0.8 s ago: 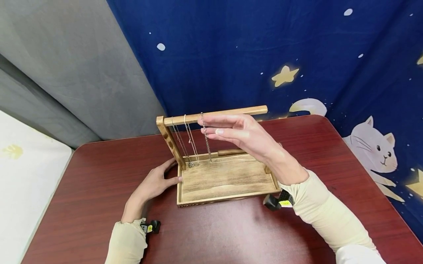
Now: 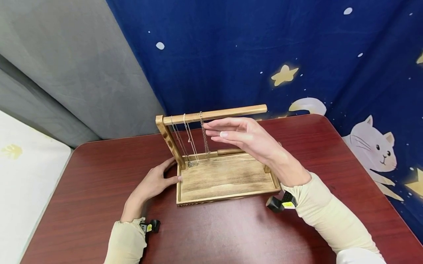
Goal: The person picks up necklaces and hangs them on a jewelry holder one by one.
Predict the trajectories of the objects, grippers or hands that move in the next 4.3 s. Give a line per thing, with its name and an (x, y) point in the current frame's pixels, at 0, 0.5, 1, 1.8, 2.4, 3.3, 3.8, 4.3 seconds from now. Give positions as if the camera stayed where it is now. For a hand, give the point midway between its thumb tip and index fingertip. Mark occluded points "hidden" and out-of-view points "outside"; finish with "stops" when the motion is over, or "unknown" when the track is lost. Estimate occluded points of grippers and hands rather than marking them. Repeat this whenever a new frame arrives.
right hand: (211, 130) (219, 132) (231, 136) (242, 148) (242, 155) (236, 164) (233, 163) (232, 164)

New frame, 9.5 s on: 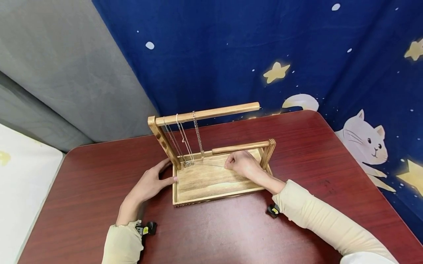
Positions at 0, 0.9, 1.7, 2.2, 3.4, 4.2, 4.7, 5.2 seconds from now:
thin silver pendant necklace: (213, 165) (214, 164) (217, 166) (218, 166) (227, 178) (237, 179) (248, 170) (256, 163)
right hand: (222, 168) (223, 162) (219, 160) (220, 166) (220, 171) (230, 166) (243, 160) (257, 155)

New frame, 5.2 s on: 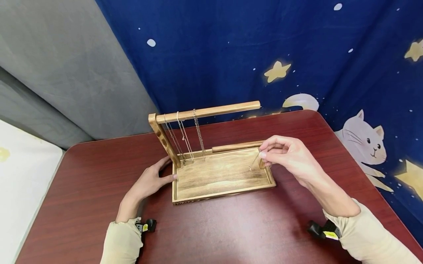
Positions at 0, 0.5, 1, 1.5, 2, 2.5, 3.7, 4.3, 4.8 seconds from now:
thin silver pendant necklace: (256, 161) (271, 158) (278, 154) (280, 145) (280, 132) (273, 127) (258, 120) (243, 123) (235, 123)
right hand: (257, 154) (269, 149) (279, 141) (281, 131) (280, 121) (273, 112) (255, 102) (244, 103) (233, 104)

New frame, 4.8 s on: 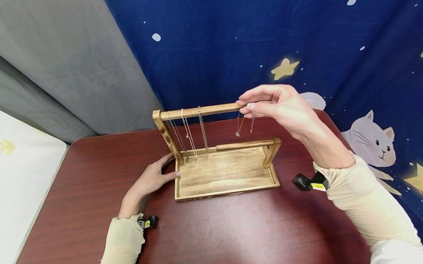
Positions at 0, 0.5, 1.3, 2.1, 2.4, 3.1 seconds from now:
thin silver pendant necklace: (241, 122) (230, 124) (223, 128) stops
right hand: (240, 102) (226, 106) (220, 119) (223, 129) (225, 130) (236, 130)

